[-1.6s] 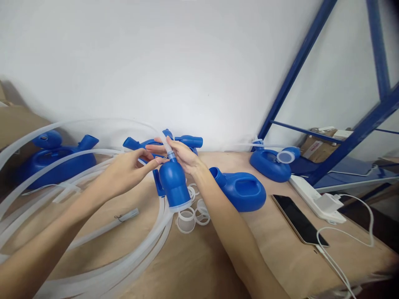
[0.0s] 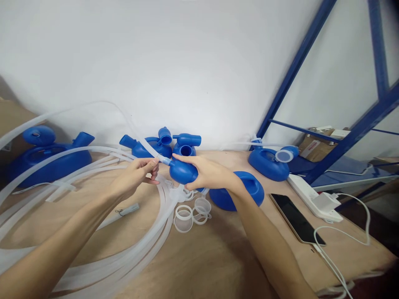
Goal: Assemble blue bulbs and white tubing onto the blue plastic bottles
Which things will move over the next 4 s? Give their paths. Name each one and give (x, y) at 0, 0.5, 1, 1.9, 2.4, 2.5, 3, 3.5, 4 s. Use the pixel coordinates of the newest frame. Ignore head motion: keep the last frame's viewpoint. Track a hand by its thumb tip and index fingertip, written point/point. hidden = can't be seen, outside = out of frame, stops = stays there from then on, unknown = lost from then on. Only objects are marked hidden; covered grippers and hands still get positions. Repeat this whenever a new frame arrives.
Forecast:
blue bulb with white rim: (182, 171) (180, 171) (177, 163) (204, 144) (202, 146) (199, 149) (197, 154) (194, 156) (192, 159)
coiled white tubing with cap: (123, 116) (106, 114) (101, 122) (134, 140) (135, 143) (137, 143) (140, 143) (145, 145) (150, 146)
left hand: (166, 158)/(155, 174) (168, 177)/(166, 165) (162, 172)/(148, 173) (170, 225)/(171, 206) (131, 183)/(139, 166) (128, 183)/(131, 170) (139, 183)/(141, 171) unknown
right hand: (186, 186)/(170, 154) (182, 186)/(169, 158) (179, 166)/(183, 150) (200, 149)/(208, 132) (197, 151)/(202, 132) (195, 154)/(198, 136) (193, 158)/(194, 142) (191, 160)/(190, 145) (189, 162)/(189, 149)

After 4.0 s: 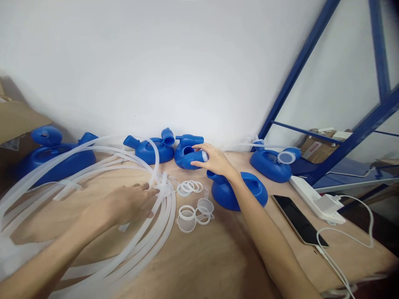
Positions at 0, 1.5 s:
blue bulb with white rim: (195, 159) (162, 168)
left hand: (152, 210)/(158, 192) (169, 180)/(156, 166)
right hand: (192, 163)/(192, 150) (175, 185)/(175, 177)

